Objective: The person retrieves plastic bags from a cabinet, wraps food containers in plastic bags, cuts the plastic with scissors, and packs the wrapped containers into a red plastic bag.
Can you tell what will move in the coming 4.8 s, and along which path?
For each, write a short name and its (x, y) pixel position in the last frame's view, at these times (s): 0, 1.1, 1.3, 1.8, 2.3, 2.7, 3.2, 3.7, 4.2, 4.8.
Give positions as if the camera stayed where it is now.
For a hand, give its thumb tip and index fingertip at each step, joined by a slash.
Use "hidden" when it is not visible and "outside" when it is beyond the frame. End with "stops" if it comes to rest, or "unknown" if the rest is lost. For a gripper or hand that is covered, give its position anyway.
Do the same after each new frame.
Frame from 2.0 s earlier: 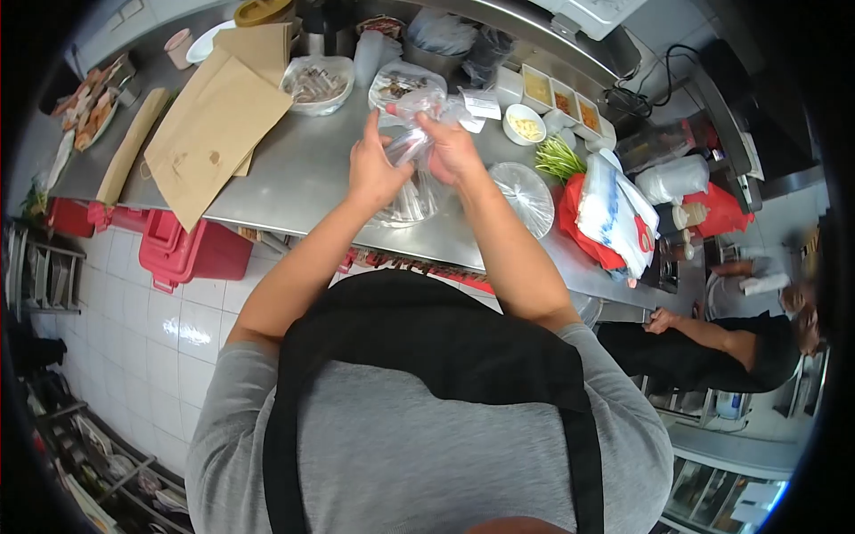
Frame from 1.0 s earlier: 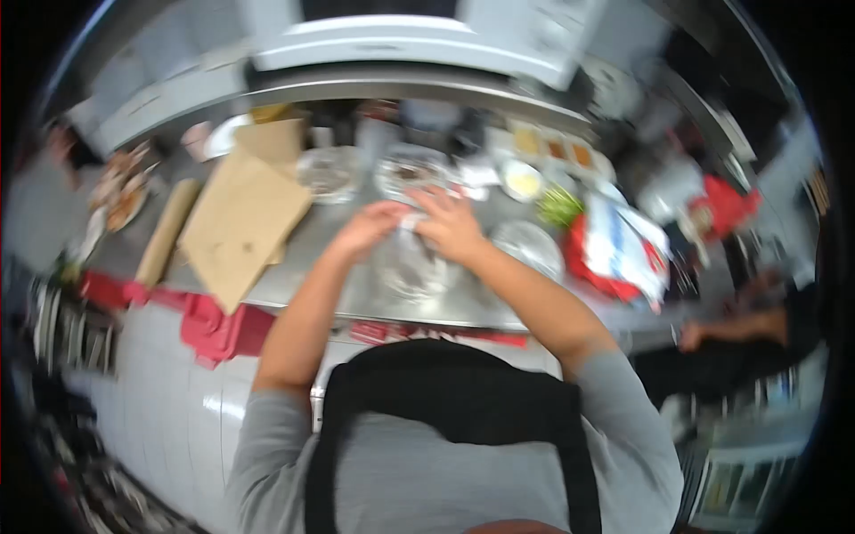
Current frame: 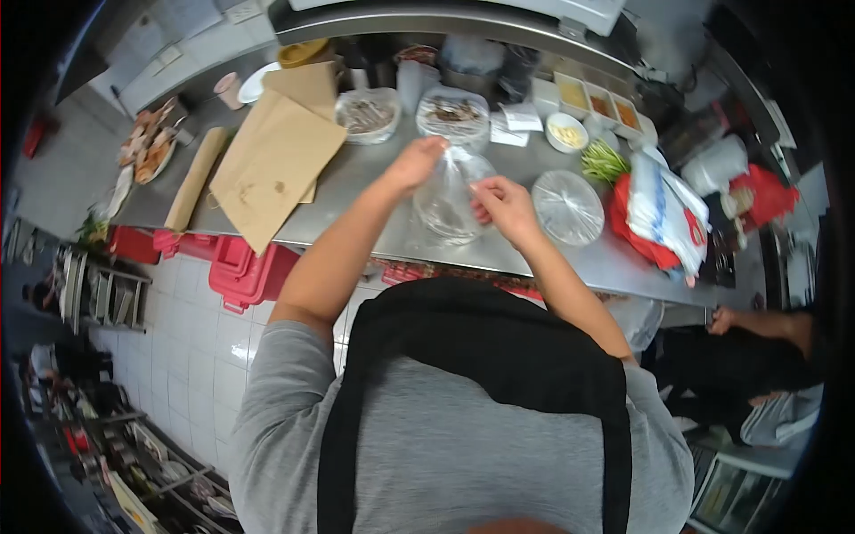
left hand: (446, 143)/(453, 152) (408, 159)/(402, 160) (395, 170)/(404, 171) (452, 160)/(457, 163) (441, 161)/(442, 171) (423, 167)/(423, 179) (423, 169)/(422, 178) (443, 196)/(430, 177) (443, 194)/(432, 172) (435, 149)/(427, 121)
right hand: (477, 180)/(482, 181) (491, 216)/(499, 222) (494, 221)/(508, 203) (482, 193)/(488, 201) (482, 137)/(477, 156) (459, 152)/(462, 173) (454, 167)/(466, 178) (465, 191)/(463, 180) (456, 162)/(448, 171) (447, 172)/(444, 164)

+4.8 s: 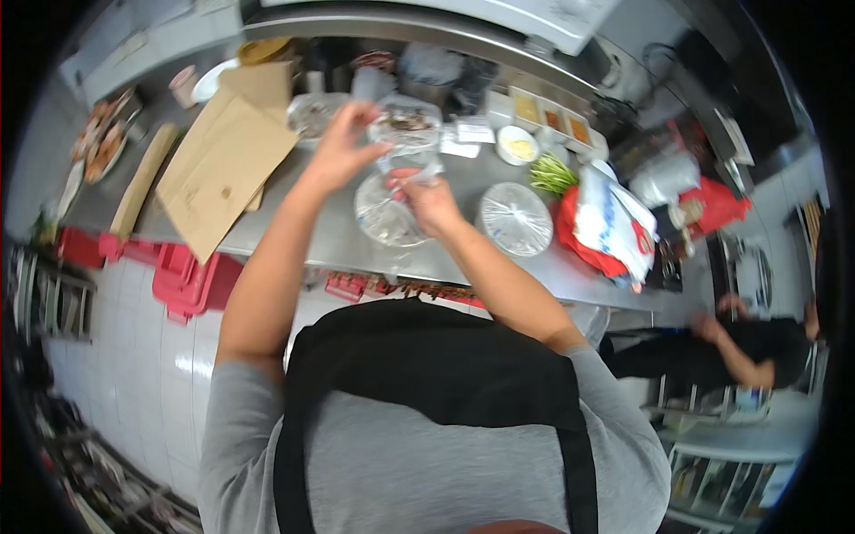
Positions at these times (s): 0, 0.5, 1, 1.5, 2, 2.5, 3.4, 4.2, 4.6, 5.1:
round food tub in clear plastic bag: (393, 210) (399, 223) (395, 220) (393, 221) (391, 226) (392, 225) (397, 225) (410, 209) (401, 214) (392, 225)
red-handled scissors: (637, 232) (637, 232) (637, 232) (637, 232) (637, 232) (637, 232) (637, 232) (644, 231) (653, 224) (434, 207)
left hand: (389, 159)/(383, 131) (383, 202)/(385, 190) (375, 200)/(379, 190) (378, 201)/(386, 188) (386, 201)/(396, 189) (379, 186)/(382, 180) (389, 174)/(382, 185) (394, 221)/(375, 182) (405, 190)/(397, 168) (399, 178)/(400, 162)
right hand: (398, 183)/(395, 174) (402, 200)/(402, 194) (397, 198)/(395, 182) (401, 197)/(396, 186) (406, 203)/(400, 191) (407, 198)/(406, 187) (403, 154)/(398, 178) (643, 239)/(646, 233) (649, 230)/(648, 221) (454, 229)/(469, 206)

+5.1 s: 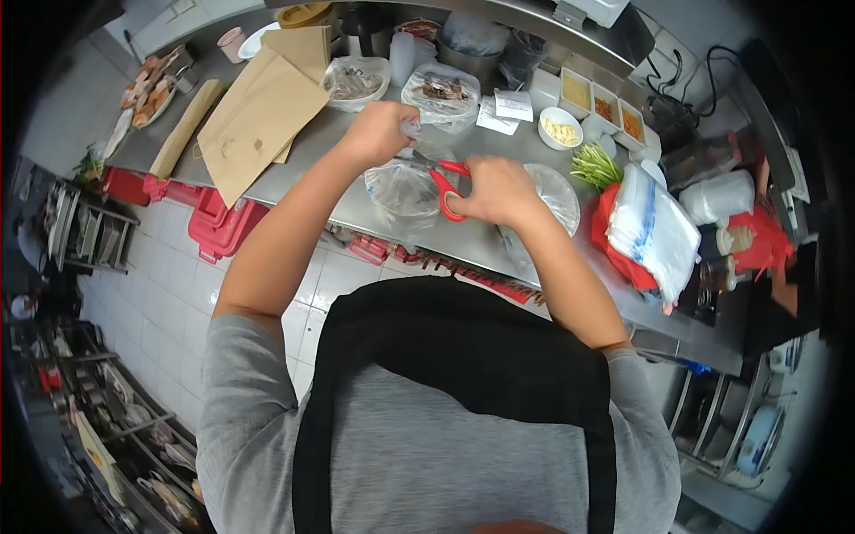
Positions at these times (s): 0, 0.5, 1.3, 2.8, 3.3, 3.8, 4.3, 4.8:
round food tub in clear plastic bag: (403, 191) (411, 180) (411, 180) (418, 178) (420, 177) (446, 158) (439, 165) (439, 165)
round food tub in clear plastic bag: (548, 203) (548, 203) (548, 203) (548, 203) (537, 206) (518, 181) stops
red-handled scissors: (441, 176) (593, 161) (594, 483) (674, 239) stops
scrap of clear plastic: (412, 129) (414, 91) hidden hidden hidden hidden hidden hidden
left hand: (409, 143)/(411, 127) (438, 109)/(449, 99) (596, 334)/(599, 327) (412, 177)/(396, 162) (408, 164)/(406, 152) (435, 141)/(435, 129) (509, 277)/(513, 273) (508, 412)/(525, 414)
right hand: (456, 201)/(480, 180) (610, 205)/(623, 207) (599, 490)/(599, 490) (609, 242)/(610, 227) (569, 230)/(571, 225) (547, 206)/(553, 204) (601, 315)/(596, 317) (538, 430)/(545, 421)

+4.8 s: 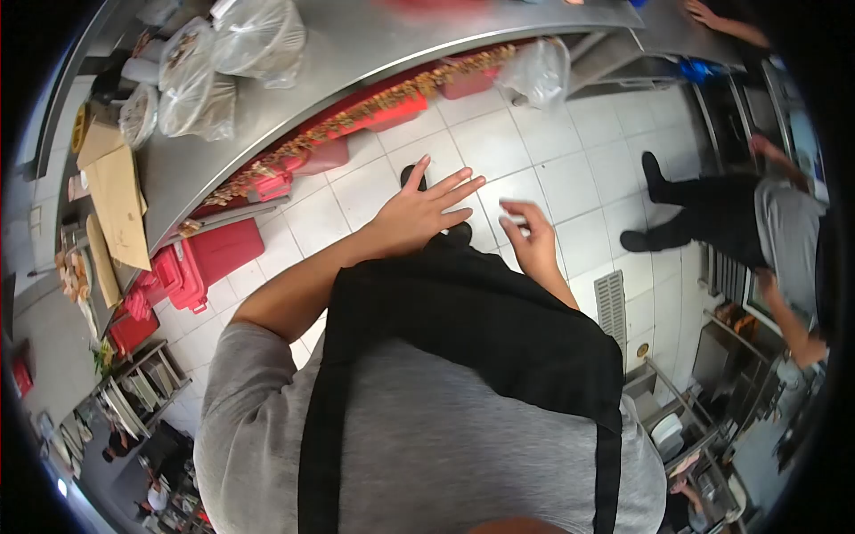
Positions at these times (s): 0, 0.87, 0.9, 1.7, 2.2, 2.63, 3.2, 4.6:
red carrier bag: hidden hidden hidden hidden (401, 103) (384, 109) (393, 102) (559, 211)
left hand: (438, 224)/(463, 213) (471, 269)/(469, 270) (470, 269)/(468, 269) (466, 242)/(474, 238) (373, 121)/(387, 94) (382, 134)/(387, 129) (369, 123)/(371, 107) (452, 156)/(455, 159)
right hand: (504, 221)/(506, 204) (485, 228)/(481, 201) (483, 227)/(479, 202) (493, 212)/(491, 210) (526, 316)/(531, 306) (522, 298)/(527, 293) (589, 153)/(612, 129) (607, 265)/(607, 231)

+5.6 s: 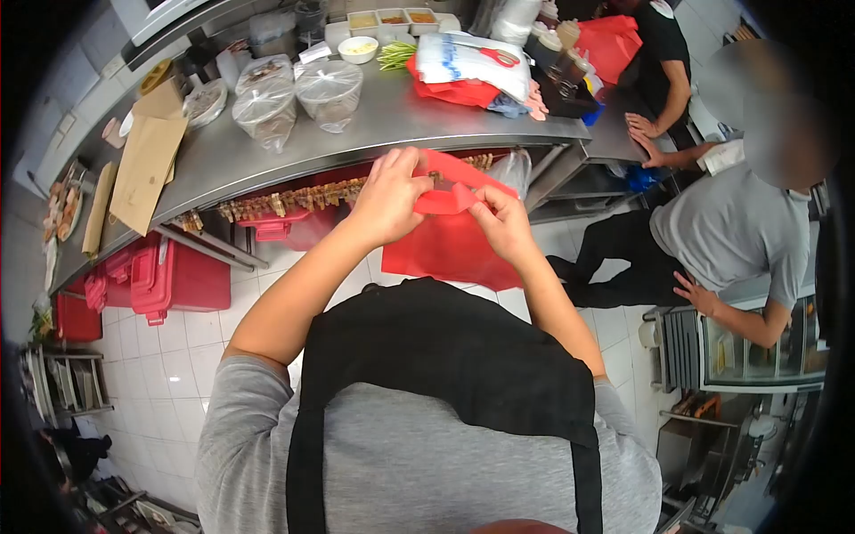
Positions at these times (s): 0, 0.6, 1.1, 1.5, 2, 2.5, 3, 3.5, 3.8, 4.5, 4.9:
red carrier bag: (452, 230) (400, 227) (282, 211) (279, 215) (286, 201) (293, 206) (283, 199) (248, 192) (290, 200) (305, 183) (308, 220)
left hand: (430, 213)/(433, 190) (388, 208)/(399, 187) (270, 170)/(273, 173) (259, 172)/(264, 174) (264, 170)/(270, 173) (233, 154)/(238, 152) (240, 175)/(230, 162) (207, 210)/(201, 197) (195, 216)/(201, 194) (238, 176)/(242, 166) (241, 211)/(225, 195)
right hand: (467, 210)/(473, 210) (412, 170)/(412, 172) (281, 158)/(283, 158) (283, 160)/(286, 160) (286, 152)/(289, 153) (372, 224)/(379, 204) (263, 194)/(253, 164) (281, 165)/(271, 154) (378, 132)/(371, 122) (405, 160)/(397, 128) (366, 185)/(354, 148)

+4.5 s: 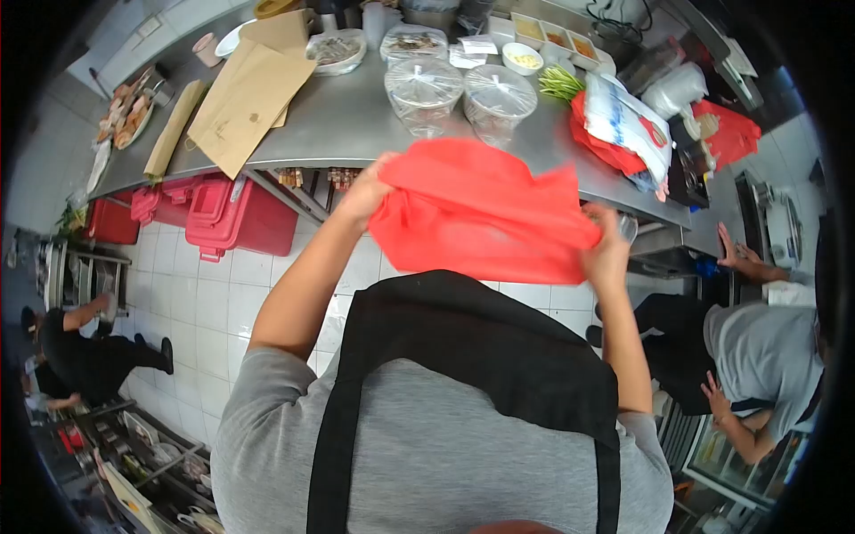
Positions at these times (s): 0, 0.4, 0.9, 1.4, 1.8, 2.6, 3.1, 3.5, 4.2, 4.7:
round food tub in clear plastic bag: (498, 100) (498, 100) (498, 100) (490, 86) (499, 101) (496, 102) (504, 104) (572, 142) (518, 96) (521, 104)
red carrier bag: (481, 214) (472, 253) (498, 203) (407, 179) (273, 105) (301, 118) (371, 61) (514, 38) (533, 135) (503, 119)
left hand: (409, 178)/(411, 164) (377, 200)/(361, 175) (396, 202)/(408, 187) (284, 227)/(265, 175) (225, 198)/(190, 173) (262, 206)/(212, 190) (307, 122)/(255, 88) (461, 65)/(429, 28) (505, 167)/(466, 116) (484, 158)/(436, 107)
right hand: (584, 236)/(592, 206) (569, 270)/(566, 224) (589, 224)/(582, 211) (507, 93)/(487, 76) (508, 90)/(489, 81) (506, 86)/(490, 82) (513, 81)/(495, 80) (592, 112)/(579, 108) (541, 79)/(536, 69) (539, 80)/(533, 73)

